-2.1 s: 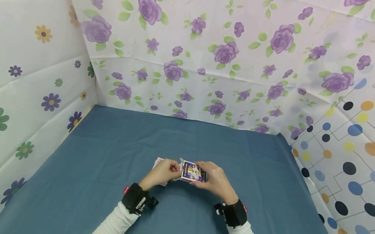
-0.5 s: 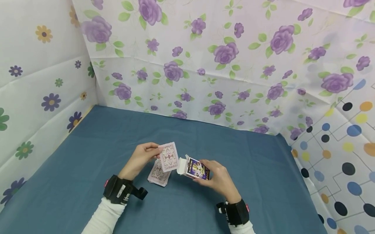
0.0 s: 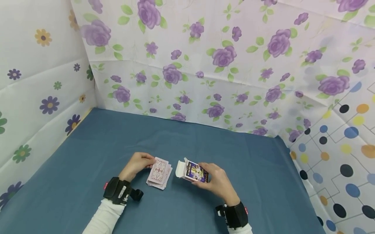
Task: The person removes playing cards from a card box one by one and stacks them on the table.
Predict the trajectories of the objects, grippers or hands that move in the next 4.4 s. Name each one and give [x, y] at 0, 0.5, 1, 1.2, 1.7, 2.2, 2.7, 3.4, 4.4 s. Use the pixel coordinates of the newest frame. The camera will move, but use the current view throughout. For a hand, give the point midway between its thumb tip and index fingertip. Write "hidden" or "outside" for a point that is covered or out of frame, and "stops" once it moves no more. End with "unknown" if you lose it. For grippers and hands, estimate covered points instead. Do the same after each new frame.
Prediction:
red-backed playing card: [158, 170] [160, 179] [160, 179] [160, 179] [160, 179] [160, 179] [160, 179] [160, 179] hidden
red-backed playing card: hidden hidden hidden hidden [179, 170] [179, 166] [177, 161] [162, 163] [159, 178]
left hand: [154, 158] [154, 164] [178, 165] [179, 172] [177, 176] [173, 166] [167, 157] [155, 154] [152, 164]

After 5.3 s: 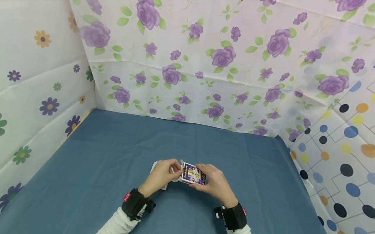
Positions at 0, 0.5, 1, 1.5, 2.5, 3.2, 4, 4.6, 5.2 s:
red-backed playing card: hidden [180, 170] [183, 167] [178, 163] [158, 171] [156, 184] stops
red-backed playing card: hidden hidden hidden hidden hidden hidden [176, 172] [176, 162] [167, 156]
left hand: [180, 170] [179, 175] [175, 167] [166, 159] [153, 156] [162, 157] [176, 176] [169, 160] [158, 151]

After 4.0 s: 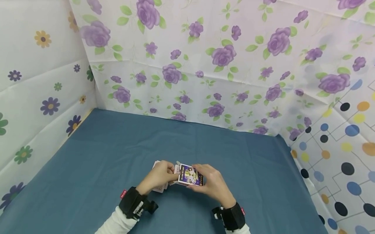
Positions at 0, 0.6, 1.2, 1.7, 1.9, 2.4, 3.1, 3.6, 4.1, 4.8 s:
red-backed playing card: [176, 171] [176, 161] [168, 156] [164, 157] [164, 158] [159, 165] [158, 172] [160, 173] [157, 176] [156, 172]
left hand: [176, 175] [170, 159] [159, 150] [156, 151] [156, 151] [155, 154] [155, 162] [157, 163] [158, 159] [178, 173]

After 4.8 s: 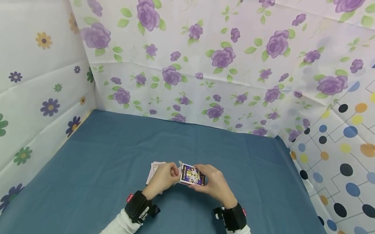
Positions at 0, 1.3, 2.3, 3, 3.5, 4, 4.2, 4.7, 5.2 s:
purple playing card box: [193, 175] [200, 171] [199, 172] [195, 174] [189, 178] [191, 178] [192, 177] [193, 176] [197, 173]
red-backed playing card: hidden [169, 159] [156, 176] hidden hidden hidden hidden [155, 182] [155, 182]
red-backed playing card: hidden hidden hidden hidden hidden [176, 175] [177, 174] [176, 173] [174, 166]
left hand: [177, 174] [162, 155] [152, 165] [181, 168] [175, 176] [177, 176] [177, 174] [175, 168] [167, 158]

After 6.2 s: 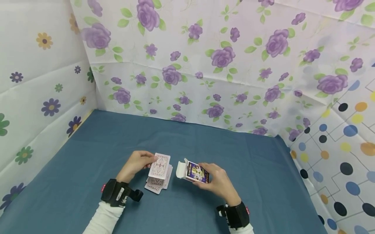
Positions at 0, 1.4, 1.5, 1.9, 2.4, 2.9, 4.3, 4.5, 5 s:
purple playing card box: [197, 172] [192, 177] [193, 176] [195, 174] [197, 174] [197, 173] [198, 173] [199, 174] [193, 180]
red-backed playing card: [159, 166] [156, 175] [156, 175] [156, 175] [156, 175] [156, 175] hidden hidden hidden
red-backed playing card: hidden hidden [179, 172] [178, 170] [172, 161] [161, 157] [156, 176] stops
left hand: [156, 157] [177, 178] [179, 177] [175, 169] [164, 159] [155, 151] [153, 168] [154, 162] [170, 165]

